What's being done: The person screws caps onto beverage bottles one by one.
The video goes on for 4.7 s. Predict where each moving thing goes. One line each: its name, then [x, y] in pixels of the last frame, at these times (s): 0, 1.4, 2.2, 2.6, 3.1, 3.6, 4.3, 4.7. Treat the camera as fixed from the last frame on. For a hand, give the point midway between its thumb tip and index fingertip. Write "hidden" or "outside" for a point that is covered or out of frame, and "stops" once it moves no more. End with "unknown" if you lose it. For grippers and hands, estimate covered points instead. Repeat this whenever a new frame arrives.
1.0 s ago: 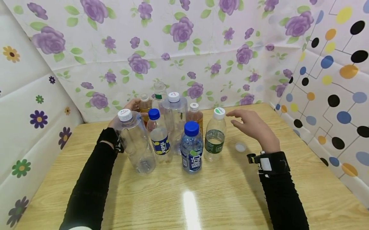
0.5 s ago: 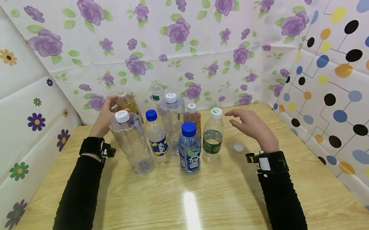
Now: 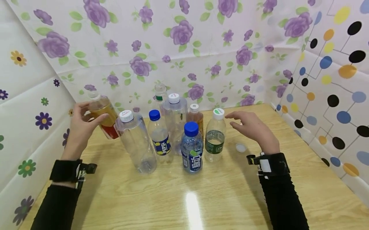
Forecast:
iced tea bottle with yellow and red label: [104, 116] [182, 185] [186, 176] [185, 174] stops
left hand: [101, 108] [178, 170] [181, 166] stops
right hand: [225, 120] [230, 119] [233, 120] [234, 122] [236, 123] [236, 125] [238, 129] [238, 130]

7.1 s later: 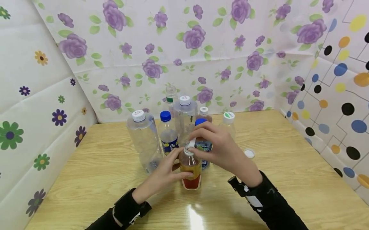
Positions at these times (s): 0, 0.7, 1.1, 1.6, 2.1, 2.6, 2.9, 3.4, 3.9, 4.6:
right hand: [188, 144] [186, 151] [187, 152] [187, 152] [183, 149] [184, 149] [185, 149] [186, 149] [188, 147] [184, 149]

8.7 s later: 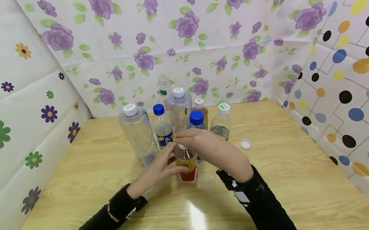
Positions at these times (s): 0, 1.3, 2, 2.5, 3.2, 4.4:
iced tea bottle with yellow and red label: [186, 164] [181, 163] [181, 158] [179, 156] stops
small white bottle cap: [182, 146] [180, 144] [179, 136] stops
left hand: [184, 151] [181, 153] [177, 149] [176, 148] [167, 142] [148, 97]
right hand: [179, 144] [178, 141] [236, 104] [235, 113] [232, 113] [230, 111]

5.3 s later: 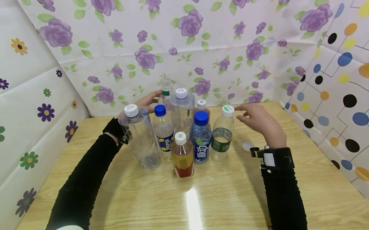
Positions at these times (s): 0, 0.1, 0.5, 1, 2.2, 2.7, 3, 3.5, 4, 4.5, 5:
tall clear bottle with green neck band: [166, 100] [166, 99] [165, 100] [148, 96] hidden [191, 177] [189, 174] [171, 173] [165, 167] [163, 164] [163, 164]
wide white bottle cap: [247, 146] [247, 146] [247, 146] [247, 146] [247, 146] [247, 146] [247, 146] [247, 146] [248, 147] [248, 148] [246, 128]
left hand: [162, 101] [163, 101] [160, 101] [140, 88] unknown
right hand: [232, 113] [232, 113] [231, 114] [231, 115] [230, 117] [230, 118] [231, 119] [230, 126] [235, 141] [238, 146] [239, 129]

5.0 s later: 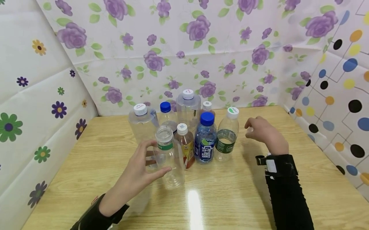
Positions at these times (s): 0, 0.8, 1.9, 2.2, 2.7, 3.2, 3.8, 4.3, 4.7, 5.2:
wide white bottle cap: [250, 130] [248, 114] [178, 127] [166, 126] [163, 130] stops
right hand: [243, 131] [241, 115] [175, 131] [165, 129] [161, 133] [164, 135] [164, 136] [158, 135] [157, 135] [161, 136]

